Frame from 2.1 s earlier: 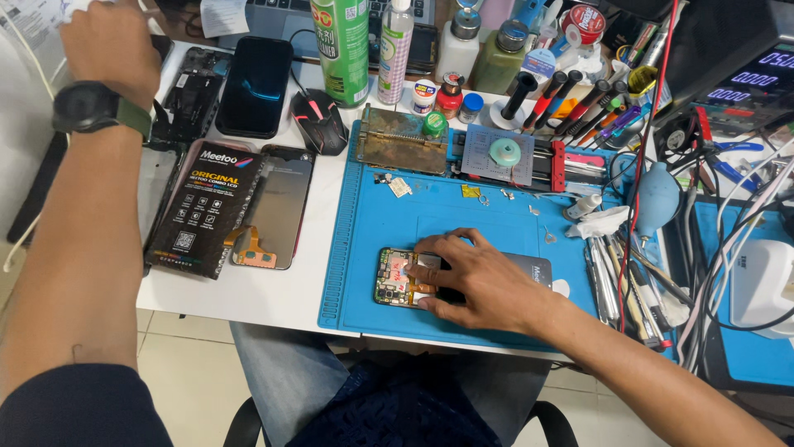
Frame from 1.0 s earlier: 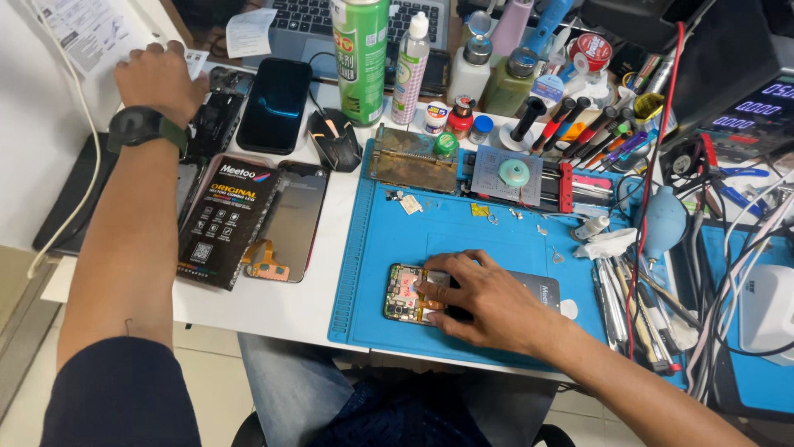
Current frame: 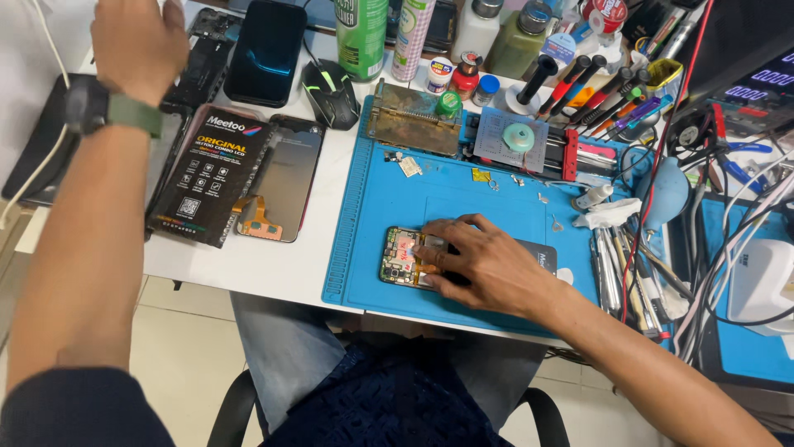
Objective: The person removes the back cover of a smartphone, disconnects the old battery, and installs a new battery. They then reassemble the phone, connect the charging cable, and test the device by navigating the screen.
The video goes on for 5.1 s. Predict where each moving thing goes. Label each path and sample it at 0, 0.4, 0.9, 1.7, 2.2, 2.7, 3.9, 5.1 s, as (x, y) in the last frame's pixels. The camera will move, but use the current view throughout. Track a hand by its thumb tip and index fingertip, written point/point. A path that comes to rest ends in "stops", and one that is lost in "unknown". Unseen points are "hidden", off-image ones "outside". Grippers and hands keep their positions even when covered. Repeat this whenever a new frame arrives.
right hand: (428, 288)/(419, 258) (431, 293)/(421, 261) (429, 295)/(418, 266) (434, 309)/(413, 289) (438, 298)/(413, 289) (431, 309)/(408, 294) (437, 322)/(430, 304) (442, 323)/(435, 308)

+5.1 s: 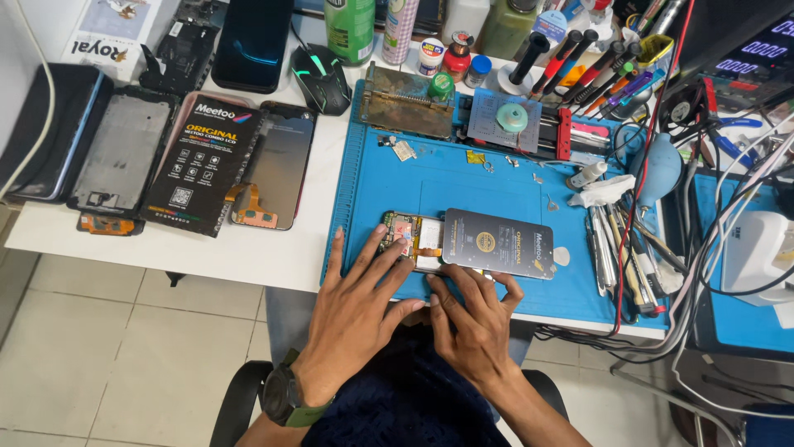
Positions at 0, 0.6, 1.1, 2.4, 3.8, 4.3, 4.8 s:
replacement phone screen with Meetoo film: (499, 243) (499, 243) (499, 243) (499, 243) (499, 243) (507, 254) (464, 254)
opened phone body with exposed circuit board: (427, 242) (427, 242) (427, 242) (427, 242) (427, 242) (427, 242) (396, 247)
left hand: (426, 310)/(415, 270) (431, 309)/(416, 263) (422, 305)/(415, 260) (434, 310)/(423, 279) (431, 308)/(422, 278) (437, 302)/(439, 265) (384, 271)/(394, 258)
right hand: (437, 302)/(430, 288) (439, 299)/(434, 285) (439, 272)/(441, 257) (448, 312)/(439, 296) (459, 321)/(451, 302) (520, 298)/(545, 208) (478, 295)/(496, 212)

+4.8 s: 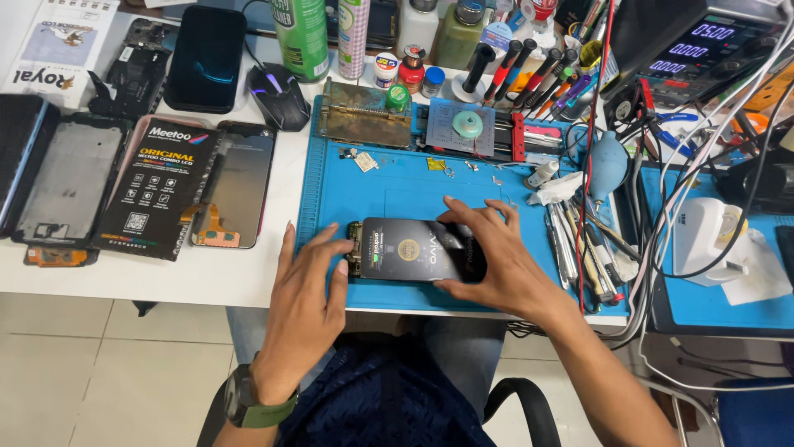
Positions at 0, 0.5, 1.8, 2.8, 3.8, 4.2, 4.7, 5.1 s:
replacement phone screen with Meetoo film: (419, 251) (409, 253) (426, 202) (390, 218) (450, 108) (434, 113) (434, 161) (424, 162)
opened phone body with exposed circuit board: (356, 250) (353, 267) hidden hidden hidden hidden hidden hidden
crumpled white tissue: (557, 189) (557, 189) (557, 189) (554, 182) (670, 234) (646, 255) (663, 232) (645, 80)
left hand: (342, 272)/(352, 260) (382, 222)/(407, 196) (385, 151)/(466, 172) (340, 173)/(426, 191) (402, 38)/(509, 66) (382, 47)/(490, 77) (390, 104)/(482, 124) (379, 107)/(467, 128)
right hand: (438, 291)/(447, 209) (433, 292)/(423, 221) (520, 279)/(515, 260) (530, 211)/(527, 204) (688, 260)/(686, 240) (629, 299)/(631, 279) (696, 262)/(689, 248) (663, 105)/(666, 90)

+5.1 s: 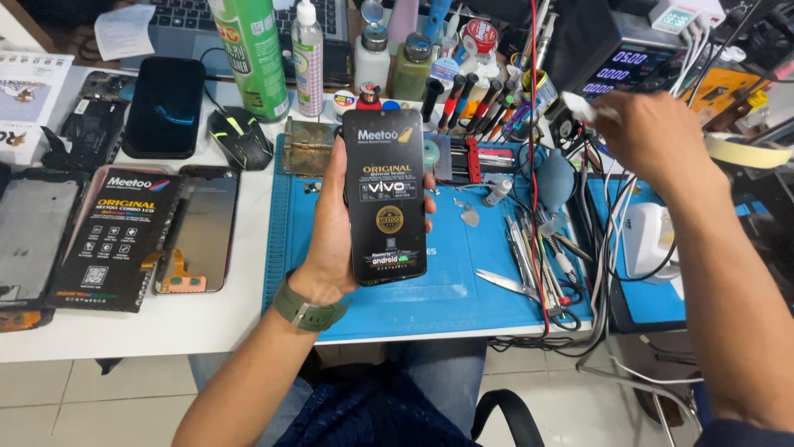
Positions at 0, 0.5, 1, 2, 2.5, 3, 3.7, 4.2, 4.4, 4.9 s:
replacement phone screen with Meetoo film: (386, 196) (389, 190) (385, 188) (386, 203) (393, 203) (370, 181) (403, 180) (397, 181) (404, 189) (401, 190)
crumpled white tissue: (578, 107) (468, 47) hidden hidden hidden hidden hidden hidden hidden hidden
left hand: (339, 150)/(423, 162) (351, 149)/(423, 159) (344, 148)/(418, 158) (350, 157)/(424, 181) (359, 154)/(429, 179) (332, 144)/(404, 157) (362, 132)/(423, 160) (367, 137)/(426, 150) (374, 142)/(434, 159) (372, 146)/(432, 162)
right hand: (597, 126)/(599, 113) (493, 81)/(487, 85) (477, 84)/(465, 89) unknown

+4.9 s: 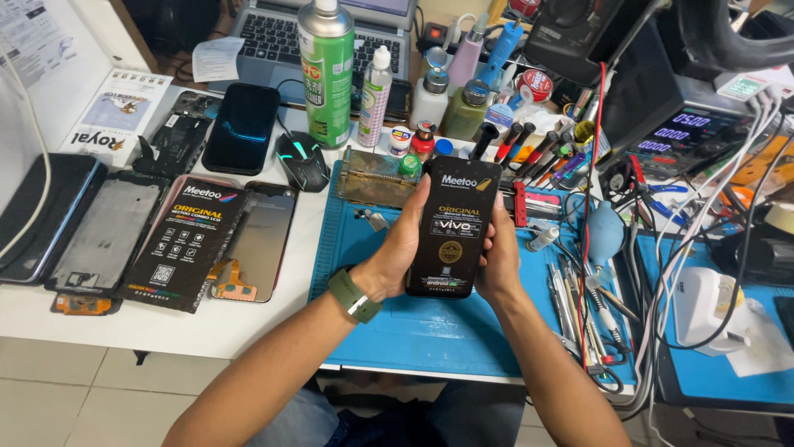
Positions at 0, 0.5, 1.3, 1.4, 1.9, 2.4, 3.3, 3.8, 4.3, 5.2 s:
replacement phone screen with Meetoo film: (454, 228) (447, 231) (125, 348) (132, 339) (149, 310) (402, 300) (401, 309) (398, 316) stops
smartphone in black case: (242, 129) (242, 129) (231, 127) (231, 131) (290, 138) (488, 274) (480, 300) (477, 303) stops
left hand: (436, 186)/(489, 206) (425, 188)/(481, 211) (3, 332)/(176, 271) (13, 324)/(182, 265) (32, 294)/(200, 238) (365, 256)/(442, 264) (368, 261)/(442, 275) (361, 268)/(439, 287) (363, 268)/(438, 295) (362, 271)/(433, 295)
right hand: (500, 201)/(495, 245) (494, 207)/(487, 248) (182, 148)/(235, 97) (190, 148)/(253, 99) (307, 142)/(316, 100) (536, 308)/(527, 266) (500, 373)/(521, 279) (459, 373)/(520, 284) (485, 385)/(522, 285) (469, 388)/(533, 290)

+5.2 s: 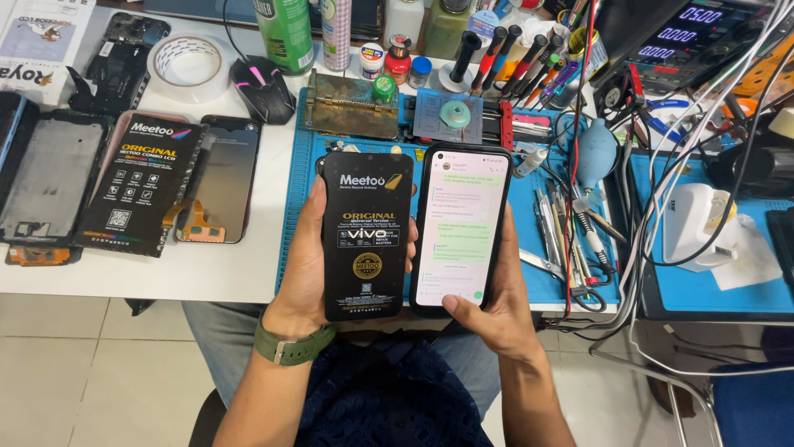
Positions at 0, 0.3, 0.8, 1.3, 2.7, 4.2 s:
replacement phone screen with Meetoo film: (367, 236) (367, 237) (363, 237) (365, 239) (369, 249) (360, 255)
left hand: (323, 186)/(405, 210) (323, 187)/(406, 210) (322, 189)/(396, 207) (320, 190)/(401, 212) (326, 203)/(402, 218) (314, 215)/(390, 217)
right hand: (447, 304)/(513, 204) (444, 304)/(511, 204) (471, 308)/(499, 210) (468, 287)/(505, 209) (438, 305)/(509, 211) (475, 305)/(506, 219)

